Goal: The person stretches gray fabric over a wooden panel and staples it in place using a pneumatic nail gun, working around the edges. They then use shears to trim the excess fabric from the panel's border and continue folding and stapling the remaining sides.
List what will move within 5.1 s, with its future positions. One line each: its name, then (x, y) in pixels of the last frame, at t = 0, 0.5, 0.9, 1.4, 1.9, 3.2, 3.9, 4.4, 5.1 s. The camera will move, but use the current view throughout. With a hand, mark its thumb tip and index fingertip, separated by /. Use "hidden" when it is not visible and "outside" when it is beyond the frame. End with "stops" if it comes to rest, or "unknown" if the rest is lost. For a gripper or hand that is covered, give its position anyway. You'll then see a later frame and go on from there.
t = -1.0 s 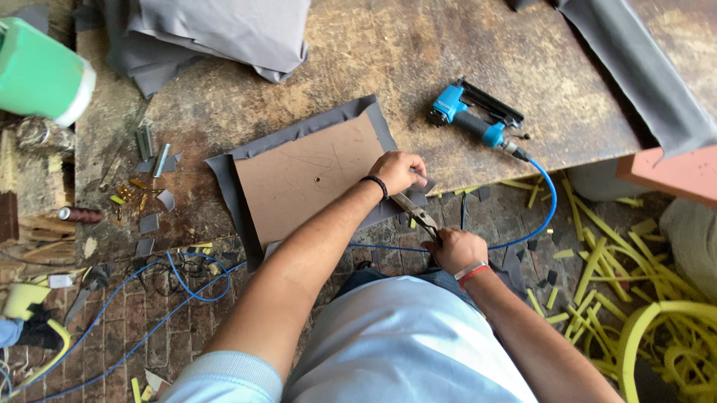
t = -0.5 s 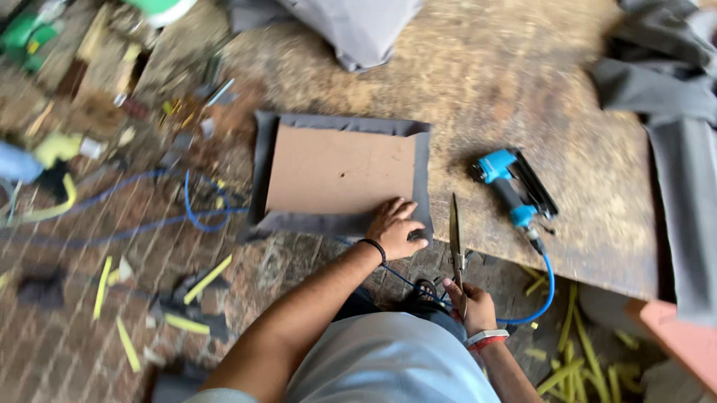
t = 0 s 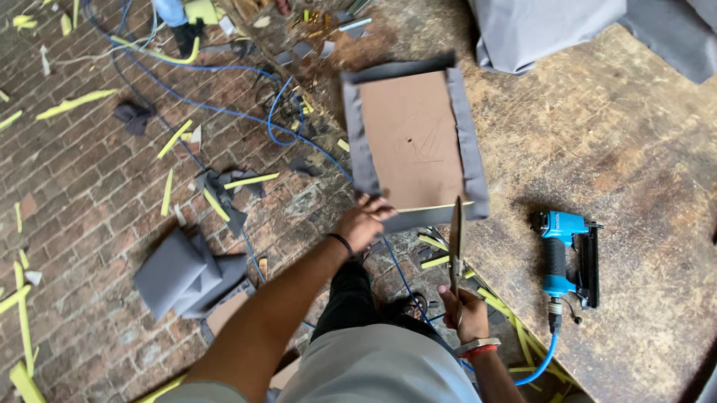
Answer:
wooden panel with gray fabric: (412, 142) (411, 138) (412, 143) (409, 147) (409, 147) (404, 142) (404, 141) (398, 151) (370, 80)
large metal shears: (457, 263) (437, 291) (428, 297) (421, 289) (422, 290) (415, 259) (392, 205) (365, 83) (422, 44)
left hand: (373, 225)/(387, 228) (395, 222)/(392, 220) (442, 230)/(435, 236) (438, 234)/(435, 238) (436, 234)/(433, 238) (400, 238)/(401, 238) (361, 196)/(364, 203) (354, 185)/(351, 181) (337, 57)/(329, 55)
right hand: (442, 287)/(444, 304) (431, 323)/(429, 335) (417, 332)/(412, 342) (402, 315)/(399, 328) (404, 312)/(406, 333) (429, 281)/(427, 299) (395, 228)/(407, 245) (352, 85)/(355, 95) (413, 75)/(409, 73)

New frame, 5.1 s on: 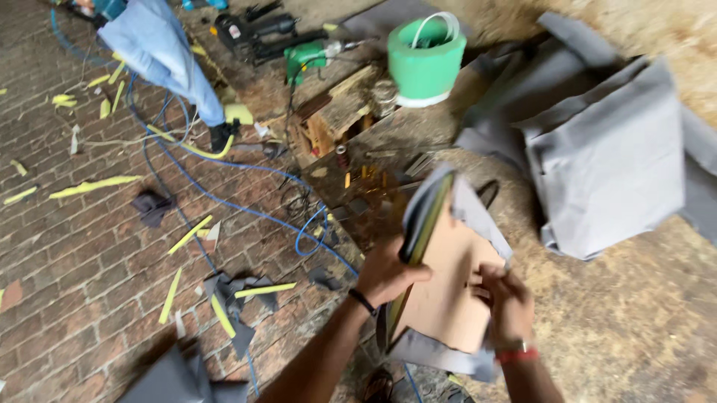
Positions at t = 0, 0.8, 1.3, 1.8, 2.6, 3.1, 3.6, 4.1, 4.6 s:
wooden panel with gray fabric: (446, 274) (605, 359) (541, 313) (539, 315) (538, 327) (537, 331) (562, 347) (560, 356) (556, 353)
blue pneumatic staple gun: outside outside outside outside outside (658, 397) outside outside outside
left hand: (429, 273)/(413, 259) (594, 351)/(582, 336) (539, 249)/(556, 287) (549, 297)/(540, 302) (545, 314)/(530, 275) (549, 320)/(539, 266) (608, 339)/(601, 267) (660, 280)/(672, 290) (672, 293)/(653, 299)
right hand: (491, 274)/(485, 268) (612, 322)/(589, 338) (567, 292)/(548, 309) (560, 303)/(542, 318) outside (616, 394)/(611, 369) outside/(600, 386) (698, 312)/outside (689, 317)/(671, 317)

